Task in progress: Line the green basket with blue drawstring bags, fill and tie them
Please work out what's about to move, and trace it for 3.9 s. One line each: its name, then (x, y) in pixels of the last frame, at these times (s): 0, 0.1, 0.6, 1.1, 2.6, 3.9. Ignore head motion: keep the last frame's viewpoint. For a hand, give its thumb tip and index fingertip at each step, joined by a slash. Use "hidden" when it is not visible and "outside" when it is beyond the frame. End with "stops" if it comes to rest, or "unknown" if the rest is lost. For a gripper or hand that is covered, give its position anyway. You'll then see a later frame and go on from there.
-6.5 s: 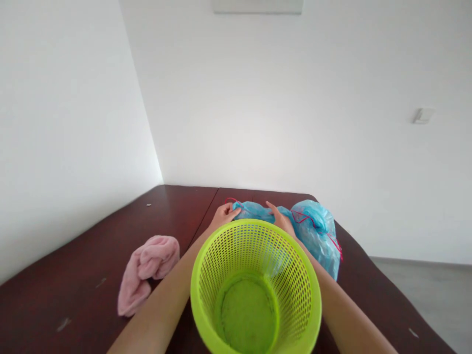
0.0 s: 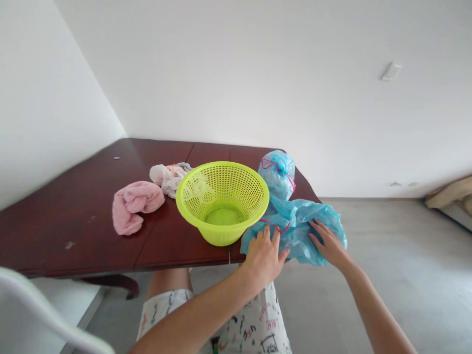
blue drawstring bag: (299, 229) (300, 232) (300, 241) (301, 234) (292, 227) (292, 227)
blue drawstring bag: (277, 174) (277, 174) (277, 174) (277, 174) (385, 284) outside
left hand: (286, 249)/(277, 229) (290, 256)/(283, 242) (282, 234)/(278, 218) (295, 256)/(287, 227) (297, 284)/(295, 287) outside
right hand: (311, 234)/(308, 223) (313, 232)/(306, 220) (287, 232)/(288, 215) (301, 227)/(308, 215) (411, 227)/(414, 226) outside

